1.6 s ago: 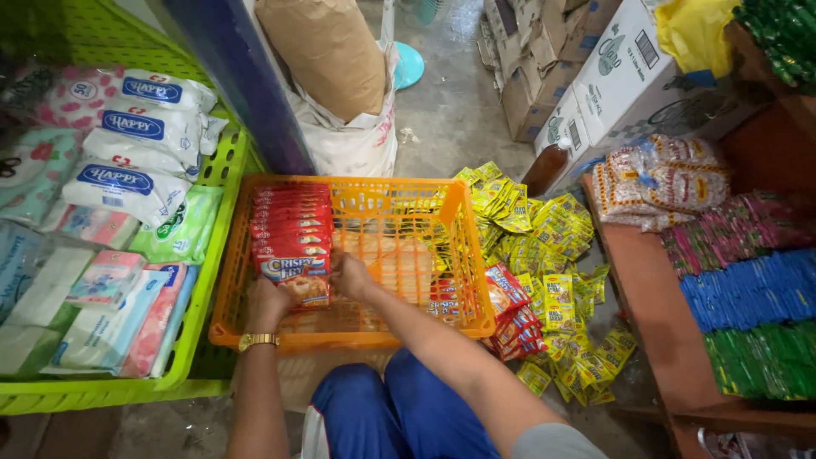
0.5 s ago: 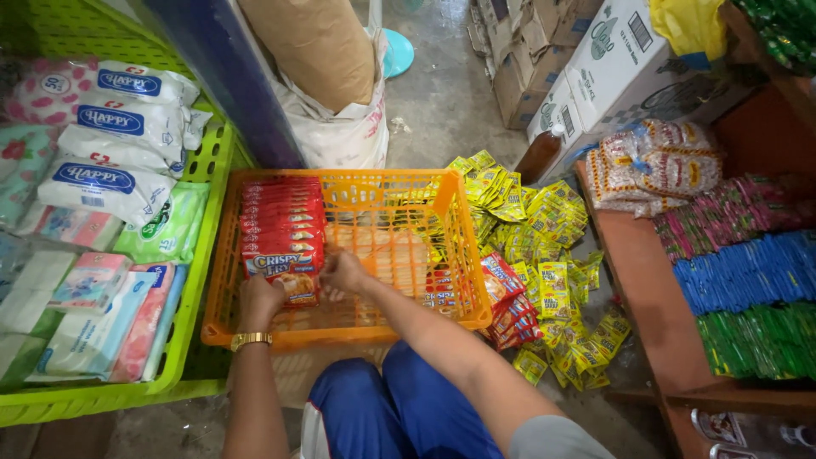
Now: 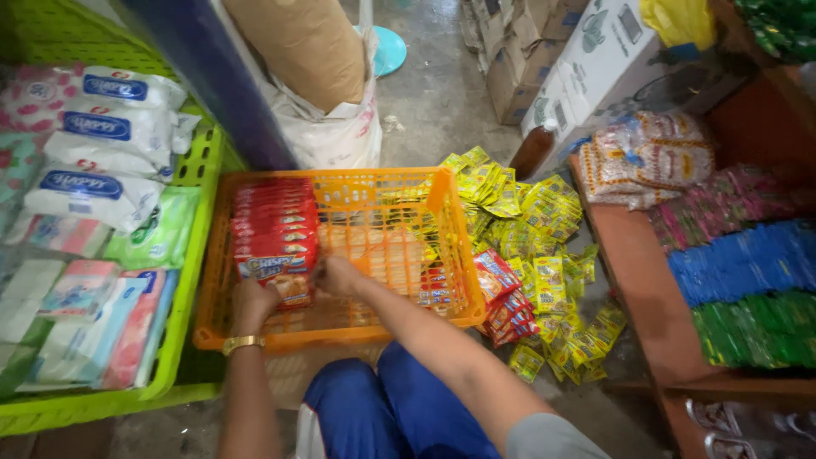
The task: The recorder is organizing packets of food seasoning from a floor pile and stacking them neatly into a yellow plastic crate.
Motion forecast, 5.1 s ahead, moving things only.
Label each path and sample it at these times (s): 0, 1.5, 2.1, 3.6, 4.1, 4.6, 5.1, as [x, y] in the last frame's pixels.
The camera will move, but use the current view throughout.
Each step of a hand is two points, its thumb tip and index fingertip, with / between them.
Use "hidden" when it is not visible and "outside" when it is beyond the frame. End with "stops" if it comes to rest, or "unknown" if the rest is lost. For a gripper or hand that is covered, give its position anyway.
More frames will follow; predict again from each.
red Crispy Fry seasoning packet: hidden [488, 277] [506, 301] [582, 275] [324, 257] [287, 286] [288, 282]
left hand: [271, 283]/[261, 284] [511, 307]/[510, 286] [497, 294]/[491, 281] [572, 258]/[563, 260] [288, 247]/[283, 241] [251, 281]/[246, 284] [270, 282]/[265, 272]
right hand: [314, 283]/[312, 286] [489, 296]/[490, 302] [512, 313]/[513, 315] [622, 270]/[618, 259] [364, 251]/[375, 253] [314, 270]/[310, 258] [320, 274]/[314, 257]

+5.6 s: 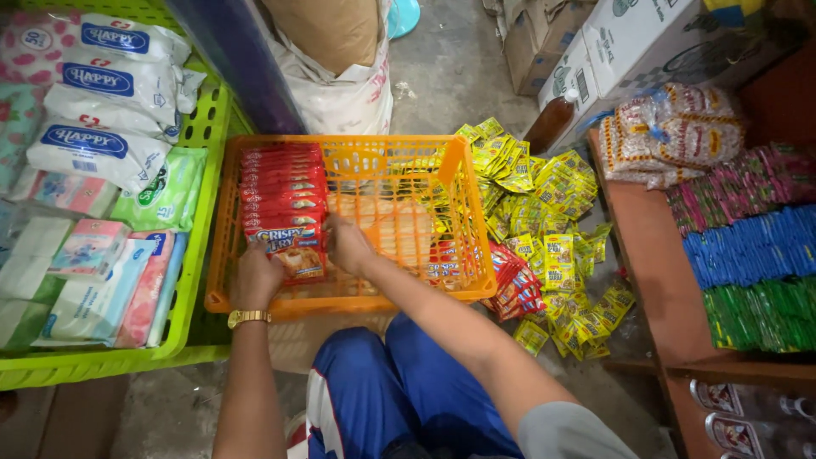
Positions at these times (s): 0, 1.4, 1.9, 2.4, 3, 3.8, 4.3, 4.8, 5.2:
red Crispy Fry seasoning packet: [288, 251] [275, 265] [275, 265] [275, 265] [275, 265] [275, 265] [275, 265] hidden hidden
red Crispy Fry seasoning packet: hidden hidden [487, 262] [468, 272] [558, 284] [577, 222] [280, 238] [278, 258] [277, 262]
left hand: [274, 255]/[264, 238] [449, 234]/[461, 215] [535, 281]/[529, 275] [483, 274]/[469, 270] [527, 290]/[525, 286] [532, 216]/[527, 214] [238, 231]/[233, 226] [235, 247]/[234, 245] [251, 250]/[250, 246]
right hand: [333, 247]/[327, 227] [497, 227]/[491, 216] [526, 271]/[520, 264] [482, 290]/[485, 291] [585, 293]/[585, 281] [602, 242]/[600, 226] [315, 231]/[325, 232] [313, 246]/[312, 246] [310, 252]/[316, 252]

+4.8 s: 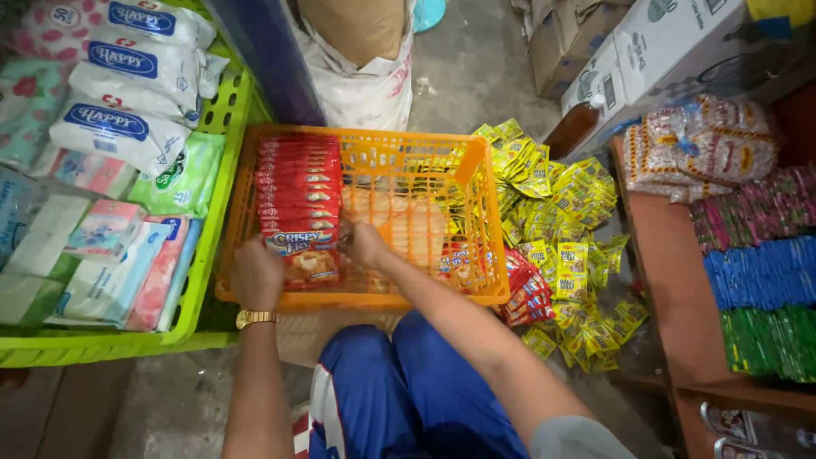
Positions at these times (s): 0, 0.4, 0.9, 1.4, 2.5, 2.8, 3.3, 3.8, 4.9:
red Crispy Fry seasoning packet: [303, 256] [301, 260] [301, 259] [305, 260] [293, 273] stops
red Crispy Fry seasoning packet: hidden hidden hidden hidden hidden hidden [482, 268] [473, 266] [634, 296]
left hand: [267, 245]/[266, 243] [280, 248]/[279, 243] [286, 250]/[282, 233] [292, 250]/[284, 234] [327, 236]/[326, 230] [571, 279]/[584, 261] [516, 282]/[508, 279] [474, 280]/[481, 282] [597, 295]/[597, 287]
right hand: [336, 246]/[336, 247] [334, 252]/[339, 252] [333, 259]/[336, 256] [342, 240]/[339, 230] [462, 242]/[462, 222] [568, 259]/[564, 248] [508, 283]/[507, 278] [486, 271]/[492, 268] [647, 302]/[645, 289]

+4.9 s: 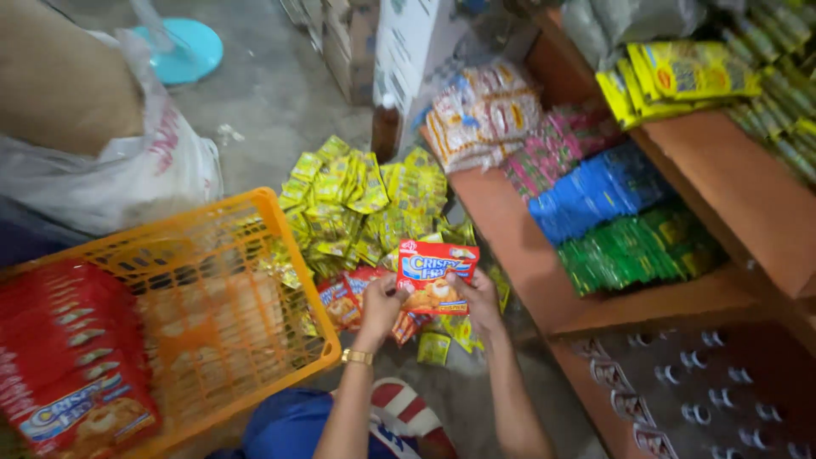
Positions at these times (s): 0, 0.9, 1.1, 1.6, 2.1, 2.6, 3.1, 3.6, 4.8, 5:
red Crispy Fry seasoning packet: [436, 277] [75, 392] [83, 412] [108, 409] [117, 404] [126, 400] [129, 398] hidden [78, 421] [78, 421]
left hand: [413, 287]/[412, 279] outside outside [0, 445]/outside [12, 432]/[20, 424] [43, 423]/[42, 395] [59, 421]/[51, 394] [79, 376]/[81, 357] [332, 307]/[335, 309] [343, 306]/[344, 309]
right hand: [450, 275]/[448, 263] [90, 367]/[104, 364] [73, 384]/[73, 371] [107, 377]/[99, 375] [121, 361]/[109, 354] [122, 359]/[113, 353] [127, 351]/[111, 345] [187, 326]/[175, 313] [335, 284]/[345, 278] [336, 289]/[345, 287]

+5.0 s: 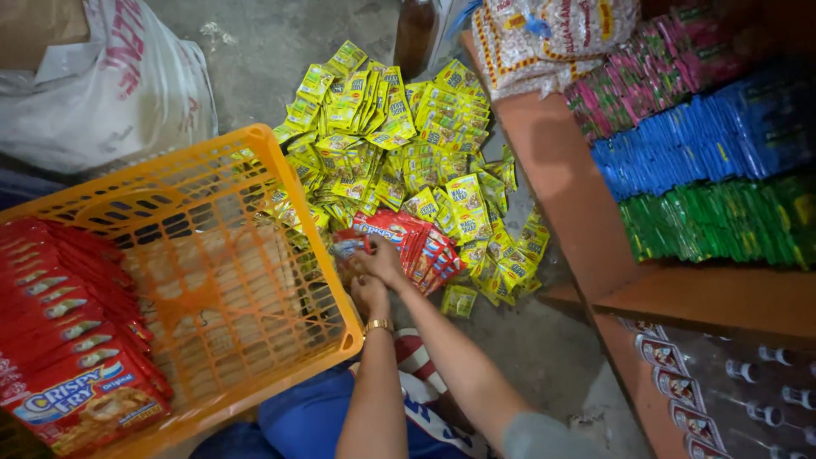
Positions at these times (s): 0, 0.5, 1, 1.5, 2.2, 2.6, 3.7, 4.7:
red Crispy Fry seasoning packet: [351, 255] [433, 266] [460, 287] [337, 316] [21, 451] [26, 455] [41, 435] [23, 454]
left hand: [364, 272]/[365, 273] [409, 256]/[405, 265] [435, 285]/[436, 275] [219, 381]/[221, 357] outside outside outside outside
right hand: [355, 255]/[365, 251] [452, 250]/[449, 238] [497, 270]/[490, 264] [368, 307]/[368, 287] outside outside [37, 434]/[46, 403] outside

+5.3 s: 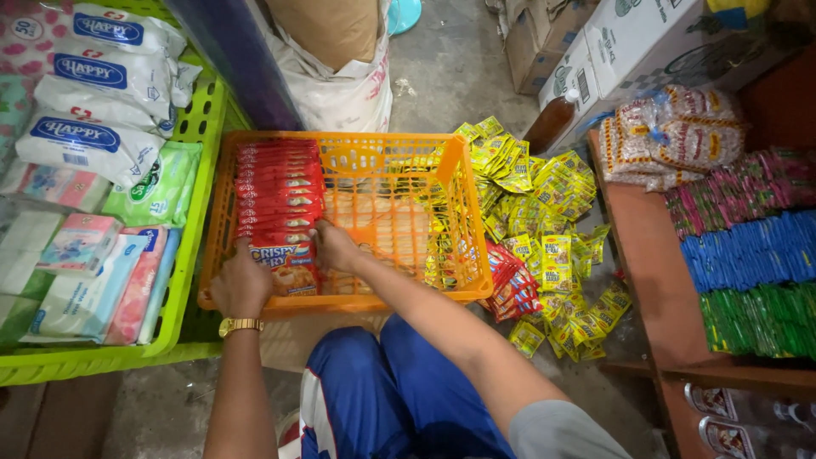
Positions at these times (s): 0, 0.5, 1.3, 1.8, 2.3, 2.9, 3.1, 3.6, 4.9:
red Crispy Fry seasoning packet: hidden hidden [485, 257] [485, 257] [478, 260] [517, 291] [534, 293] [627, 314] [264, 284]
left hand: [261, 264]/[246, 240] [259, 257]/[253, 235] [564, 277]/[572, 261] [491, 279]/[485, 275] [489, 275]/[479, 278] [490, 289]/[481, 288] [507, 291]/[505, 290] [601, 314]/[598, 305] [223, 282]/[204, 271]
right hand: [308, 230]/[312, 240] [324, 239]/[335, 235] [538, 286]/[535, 280] [486, 293]/[485, 289] [485, 282]/[485, 285] [531, 289]/[524, 287] [544, 297]/[541, 293] [637, 314]/[633, 305] [290, 272]/[294, 268]

